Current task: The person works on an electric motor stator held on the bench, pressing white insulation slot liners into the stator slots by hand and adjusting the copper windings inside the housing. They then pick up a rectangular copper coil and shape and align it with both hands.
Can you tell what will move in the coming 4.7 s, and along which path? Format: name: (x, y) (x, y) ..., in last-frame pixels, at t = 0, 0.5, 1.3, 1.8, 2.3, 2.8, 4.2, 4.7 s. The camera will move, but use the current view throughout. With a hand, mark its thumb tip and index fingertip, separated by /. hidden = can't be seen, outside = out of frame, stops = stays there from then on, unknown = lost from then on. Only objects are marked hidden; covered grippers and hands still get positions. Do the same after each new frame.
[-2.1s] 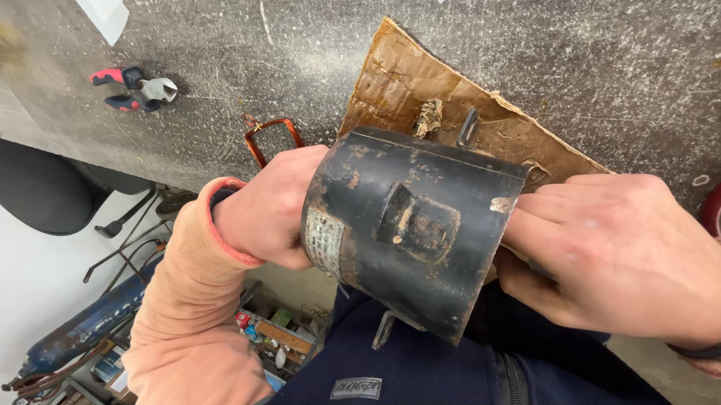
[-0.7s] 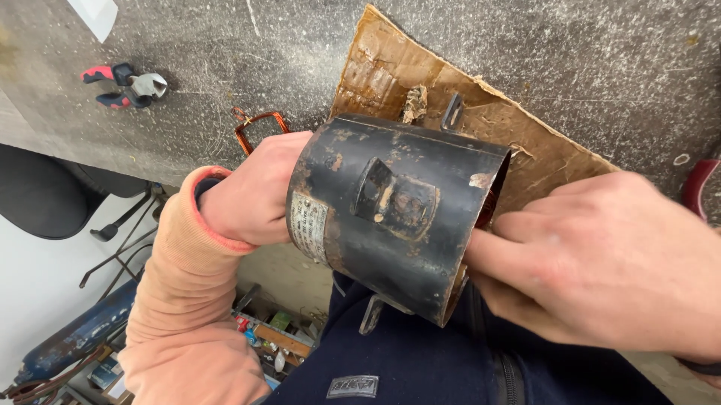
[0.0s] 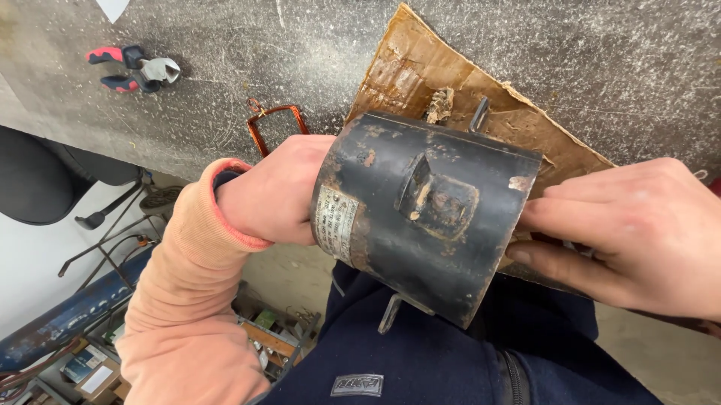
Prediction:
black cylindrical motor stator with copper windings: (424, 216) (412, 215) (410, 213) (420, 211) (408, 211) (411, 208) stops
left hand: (356, 220)/(377, 192) (364, 231)/(382, 185) (365, 232)/(386, 181) (366, 231)/(386, 200) (360, 240)/(385, 196) (356, 234)/(382, 199) (376, 207)/(402, 166) (373, 217)/(399, 175)
right hand: (526, 258)/(500, 218) (503, 252)/(456, 215) (495, 247)/(448, 220) (505, 239)/(481, 222) (459, 224)/(467, 211) (473, 218)/(479, 191) (507, 228)/(503, 206) (516, 243)/(491, 220)

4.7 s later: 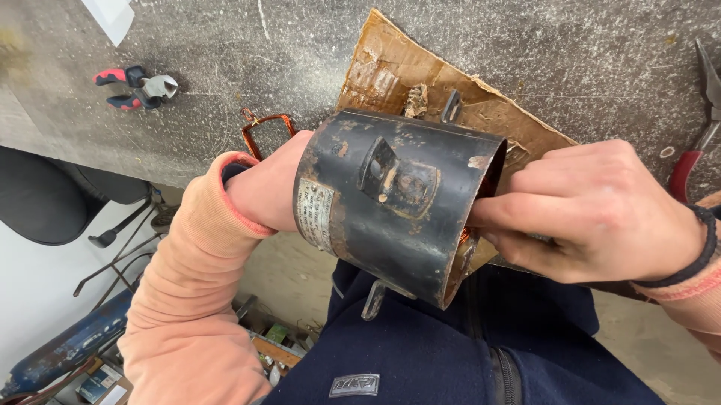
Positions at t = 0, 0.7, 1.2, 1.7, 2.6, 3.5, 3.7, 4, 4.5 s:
left hand: (365, 218)/(387, 175) (318, 207)/(353, 197) (354, 175)/(372, 145) (369, 162)/(385, 136) (379, 179)/(383, 146) (369, 180)/(373, 155) (375, 180)/(380, 155) (371, 185)/(367, 170) (375, 161)/(390, 148)
right hand: (503, 236)/(477, 214) (512, 209)/(482, 184) (488, 202)/(507, 190) (497, 194)/(509, 168) (517, 200)/(492, 174) (485, 212)/(495, 178) (506, 204)/(495, 185) (518, 200)/(488, 178) (506, 193)/(522, 195)

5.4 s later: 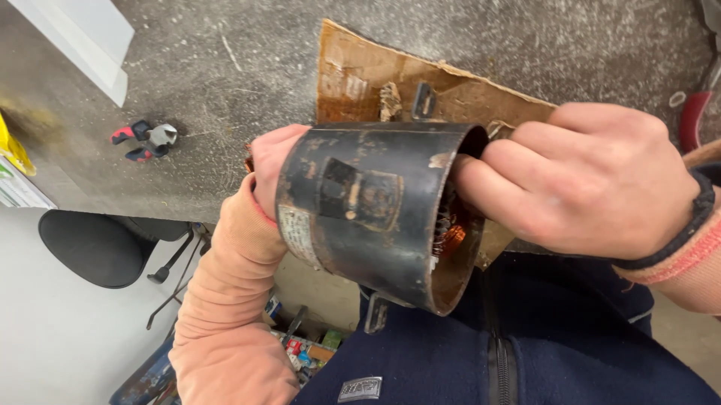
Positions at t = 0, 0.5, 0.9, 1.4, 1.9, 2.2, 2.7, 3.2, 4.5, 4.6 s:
black cylindrical motor stator with copper windings: (382, 211) (388, 225) (386, 219) (390, 221) (383, 214) (388, 219) (387, 216) (386, 216) (393, 215) (400, 216)
left hand: (350, 188)/(344, 163) (340, 184)/(336, 158) (343, 177)/(343, 157) (343, 180)/(341, 156) (351, 192)/(343, 163) (348, 178)/(340, 155) (354, 193)/(343, 166) (357, 202)/(346, 167) (355, 192)/(340, 175) (360, 191)/(346, 172)
right hand: (501, 171)/(485, 161) (504, 184)/(487, 171) (495, 180)/(470, 164) (505, 194)/(487, 169) (499, 189)/(470, 161) (501, 195)/(475, 171) (486, 191)/(477, 171) (497, 195)/(476, 171) (489, 191)/(484, 175) (483, 191)/(493, 173)

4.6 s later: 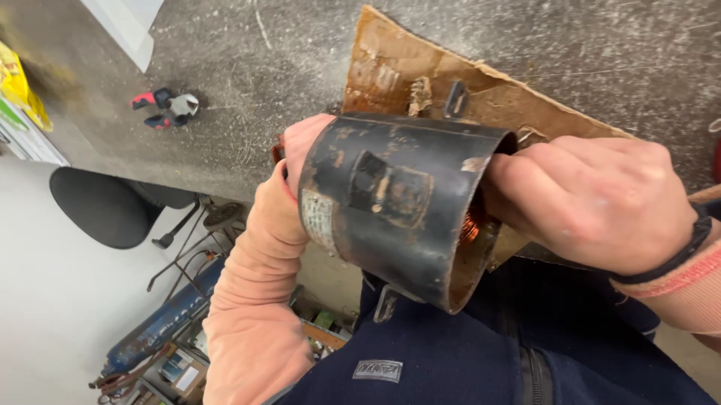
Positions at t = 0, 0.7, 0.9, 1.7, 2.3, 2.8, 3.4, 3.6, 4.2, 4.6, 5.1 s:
black cylindrical motor stator with copper windings: (406, 206) (398, 200) (399, 203) (403, 200) (407, 199) (401, 196) (398, 207) (401, 210) (390, 210) (385, 200) (392, 202)
left hand: (368, 179)/(357, 160) (356, 172)/(352, 143) (352, 171)/(340, 134) (375, 178)/(365, 161) (375, 174)/(363, 146) (348, 172)/(345, 137) (372, 165)/(376, 141) (369, 158)/(368, 144) (373, 157)/(382, 133) (373, 161)/(383, 148) (369, 179)/(371, 127)
right hand: (490, 189)/(502, 171) (486, 190)/(507, 175) (491, 188)/(501, 171) (508, 188)/(501, 165) (518, 190)/(506, 167) (508, 186)/(506, 169) (476, 188)/(504, 173) (477, 187)/(504, 172) (481, 179)/(475, 124) (463, 176)/(461, 125) (466, 182)/(464, 127)

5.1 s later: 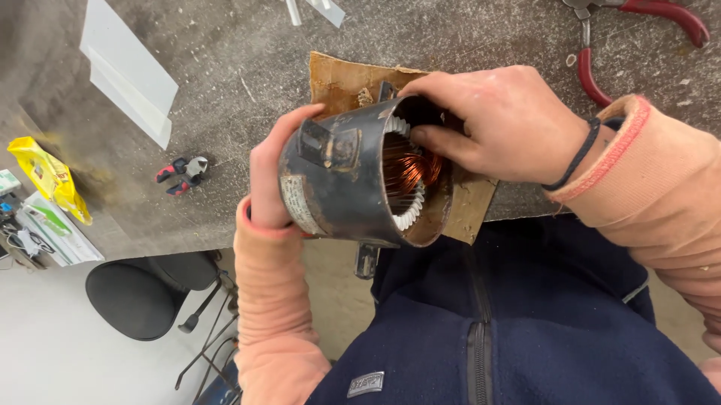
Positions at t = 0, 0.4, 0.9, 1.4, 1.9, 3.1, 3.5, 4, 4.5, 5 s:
black cylindrical motor stator with copper windings: (366, 173) (394, 159) (421, 154) (411, 152) (410, 131) (418, 109) (408, 115) (417, 114) (412, 131) (419, 140)
left hand: (342, 159)/(335, 116) (359, 198)/(364, 175) (394, 167)/(405, 148) (378, 163)/(375, 131) (385, 151)/(394, 114) (361, 141)/(367, 136) (360, 149)/(358, 141) (368, 146)/(366, 141) (373, 155)/(376, 144) (380, 164)/(382, 155)
right hand: (420, 139)/(405, 95) (485, 171)/(467, 139) (473, 158)/(450, 146) (447, 153)/(419, 130) (453, 152)/(418, 125) (491, 106)/(455, 79) (488, 110)/(452, 82) (492, 111)/(468, 96) (466, 136)/(431, 121) (460, 146)/(427, 135)

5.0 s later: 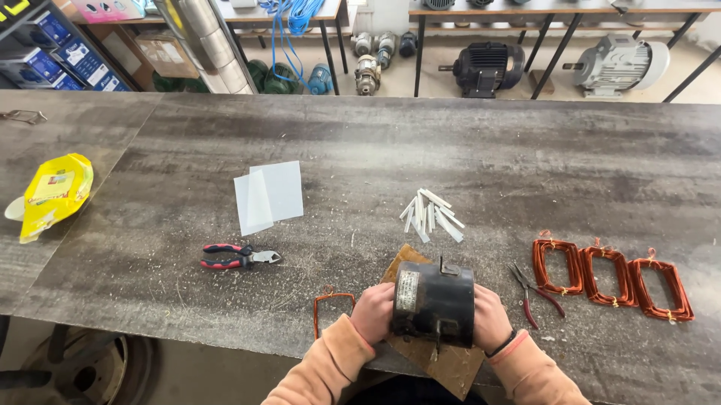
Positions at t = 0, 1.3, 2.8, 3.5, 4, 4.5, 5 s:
black cylindrical motor stator with copper windings: (433, 303) (427, 303) (424, 302) (426, 300) (429, 301) (430, 296) (421, 292)
left hand: (402, 311)/(406, 306) (405, 307)/(404, 302) (401, 309)/(401, 303) (405, 304)/(407, 294) (407, 303)/(410, 293) (409, 297)/(417, 284) (382, 303)/(399, 284)
right hand: (451, 312)/(440, 299) (446, 313)/(434, 299) (448, 316)/(435, 299) (447, 314)/(436, 298) (448, 314)/(436, 298) (467, 311)/(453, 285) (475, 301)/(453, 289)

